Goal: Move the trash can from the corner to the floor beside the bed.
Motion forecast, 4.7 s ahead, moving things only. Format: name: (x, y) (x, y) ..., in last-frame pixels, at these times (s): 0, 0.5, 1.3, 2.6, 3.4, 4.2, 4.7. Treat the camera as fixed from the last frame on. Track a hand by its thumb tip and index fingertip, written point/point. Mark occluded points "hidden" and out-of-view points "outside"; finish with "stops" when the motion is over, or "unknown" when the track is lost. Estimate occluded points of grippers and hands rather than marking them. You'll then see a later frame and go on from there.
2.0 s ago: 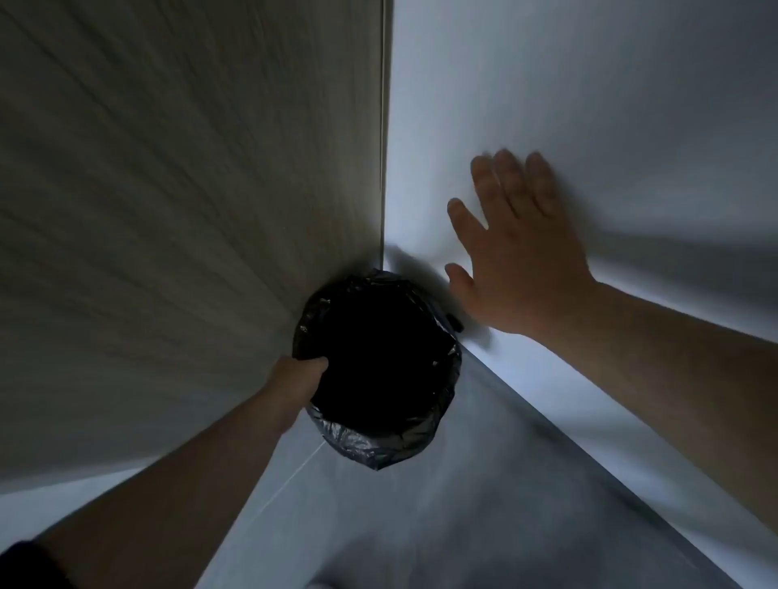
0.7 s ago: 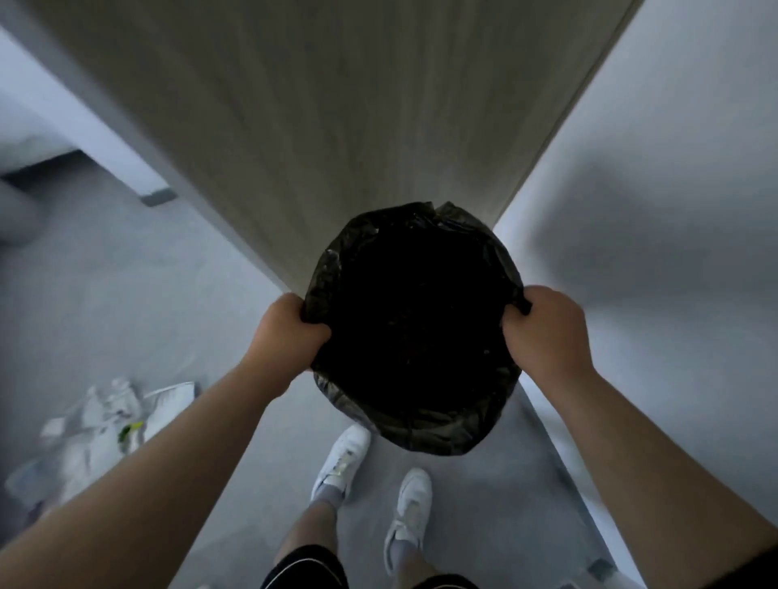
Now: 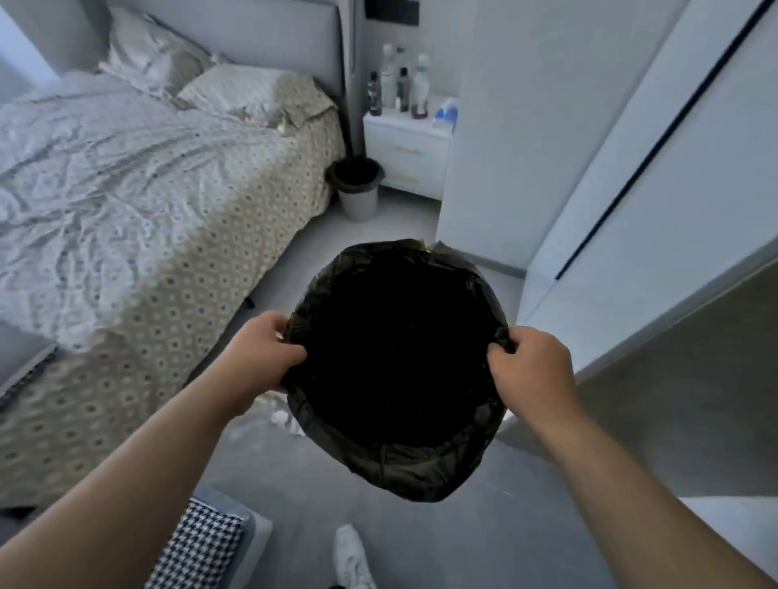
trash can with black liner: (397, 367) (271, 282) (215, 199) (319, 304) (389, 384) (393, 410) (395, 403)
left hand: (296, 359)/(308, 347) (160, 269)/(165, 268) (121, 171)/(124, 167) (280, 288)/(280, 287) (350, 354)/(353, 352) (364, 378)/(365, 376) (345, 341)/(341, 344)
right hand: (501, 346)/(517, 365) (330, 233)/(338, 242) (262, 150)/(267, 157) (343, 306)/(344, 313) (412, 396)/(403, 404) (415, 426)/(409, 432) (381, 373)/(396, 370)

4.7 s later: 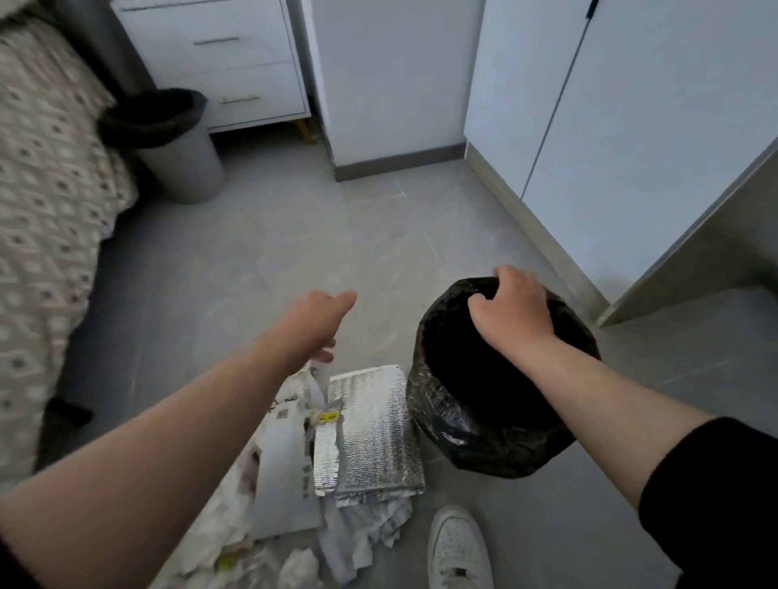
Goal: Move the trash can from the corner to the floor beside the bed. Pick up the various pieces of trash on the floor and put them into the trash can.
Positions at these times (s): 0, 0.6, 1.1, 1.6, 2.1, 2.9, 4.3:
clear crinkled plastic bag: (219, 516) (219, 516) (235, 486) (216, 483) (138, 449) (97, 291) (518, 337)
white paper packaging with QR code: (284, 471) (284, 471) (283, 466) (279, 468) (229, 433) (304, 303) (647, 246)
left hand: (354, 289)/(345, 308) (181, 412)/(182, 425) (222, 456)/(179, 471) (170, 464)/(170, 468) (75, 418)/(65, 431) (23, 266)/(25, 267) (519, 311)/(500, 313)
right hand: (479, 296)/(490, 279) (281, 411)/(288, 412) (262, 436)/(277, 425) (277, 433)/(278, 437) (241, 391)/(233, 389) (334, 255)/(328, 253) (693, 227)/(706, 223)

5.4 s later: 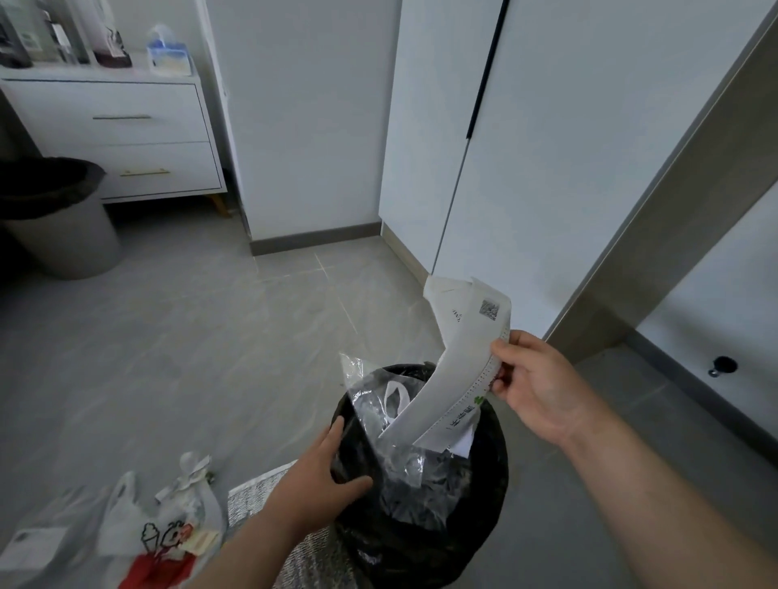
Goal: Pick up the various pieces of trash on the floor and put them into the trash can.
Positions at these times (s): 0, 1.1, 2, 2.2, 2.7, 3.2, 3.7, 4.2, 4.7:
white paper packaging with QR code: (456, 364) (387, 461) (400, 444) stops
white plastic bag with red print: (152, 540) (152, 540) (152, 540) (152, 540) (131, 548) (143, 554) (132, 543) (87, 445) (384, 338)
small crumpled white tissue: outside outside outside outside outside outside outside outside (328, 412)
left hand: (371, 480)/(341, 410) (366, 498)/(339, 409) (141, 532)/(136, 518) outside outside outside outside outside (313, 423)/(316, 436)
right hand: (486, 348)/(490, 345) (400, 474)/(412, 469) (245, 460)/(247, 424) (186, 537)/(184, 514) outside/(146, 557) (163, 585)/(177, 541) (162, 556)/(159, 558) (138, 452)/(131, 445) (417, 360)/(412, 355)

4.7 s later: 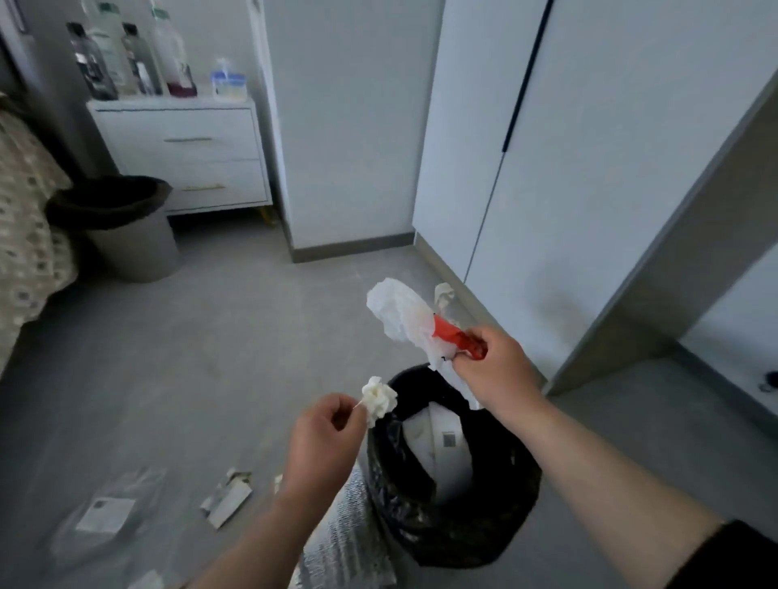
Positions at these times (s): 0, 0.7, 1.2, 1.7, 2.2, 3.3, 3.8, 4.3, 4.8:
white plastic bag with red print: (428, 334) (468, 368) (430, 435) (417, 455) (426, 436) stops
small crumpled white tissue: (377, 398) (442, 503) hidden hidden hidden hidden hidden hidden hidden
brown cardboard piece: outside outside outside outside outside outside outside (204, 507) (393, 392)
white tissue wad: outside outside outside outside outside outside outside (26, 560) (276, 417)
left hand: (364, 407)/(367, 419) (419, 458)/(395, 414) (418, 499)/(377, 408) (417, 500)/(376, 406) (390, 471)/(352, 406) outside outside (48, 541)/(45, 538) (294, 416)/(296, 431)
right hand: (457, 356)/(454, 351) (479, 391)/(482, 370) (414, 444)/(424, 411) (398, 497)/(419, 436) (420, 426)/(426, 387) outside/(201, 575) outside/(200, 576) (192, 494)/(203, 475) (399, 381)/(403, 366)

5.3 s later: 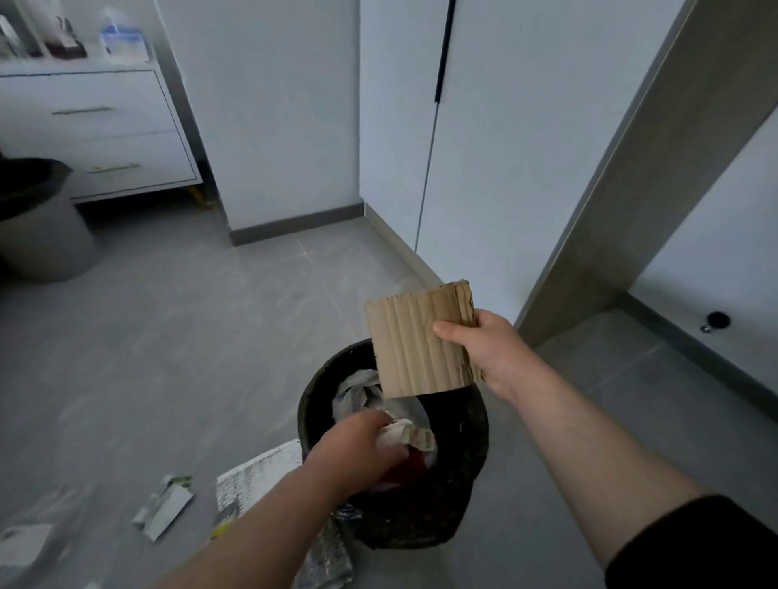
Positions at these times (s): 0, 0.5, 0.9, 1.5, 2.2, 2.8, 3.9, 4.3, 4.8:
brown cardboard piece: (421, 340) (388, 422) (377, 449) (394, 434) stops
white tissue scrap: outside outside outside outside outside outside (70, 499) (360, 443) (385, 478)
long white paper strip: (181, 586) (181, 586) (181, 586) (181, 586) (181, 586) outside (198, 385) (389, 361) (396, 381)
left hand: (406, 443)/(397, 421) (349, 494)/(312, 396) (347, 468)/(307, 400) (121, 575)/(91, 530) outside outside (46, 505)/(54, 474) (350, 437)/(357, 415) (376, 424)/(371, 404)
right hand: (431, 325)/(438, 317) (383, 409)/(396, 398) (369, 451)/(379, 374) (191, 464)/(191, 436) (156, 586)/(165, 573) outside/(197, 577) (222, 401)/(214, 398) (409, 374)/(399, 368) (416, 393)/(407, 388)

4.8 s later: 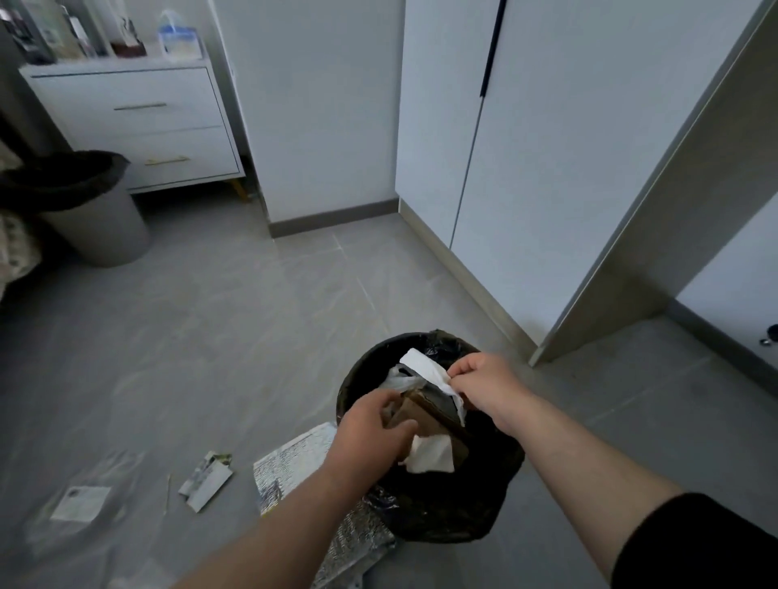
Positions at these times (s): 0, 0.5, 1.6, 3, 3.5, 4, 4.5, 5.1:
long white paper strip: (434, 376) (412, 437) (412, 437) (412, 437) (412, 437) hidden hidden hidden
folded white tissue with clear wrapper: hidden hidden outside (35, 517) (339, 419) (418, 409) (395, 434) (395, 434)
translucent plastic pouch: hidden hidden outside (133, 481) (420, 330) (490, 345) (422, 409) (409, 411)
left hand: (416, 417)/(412, 397) (375, 469)/(341, 392) outside outside (324, 418)/(319, 372) (435, 422)/(418, 397) (390, 462)/(355, 390) (385, 463)/(349, 389)
right hand: (454, 389)/(446, 383) (417, 373)/(413, 383) outside/(224, 588) (115, 496)/(110, 489) (408, 329)/(413, 324) (487, 341)/(488, 335) (426, 417)/(440, 383) (394, 470)/(427, 386)

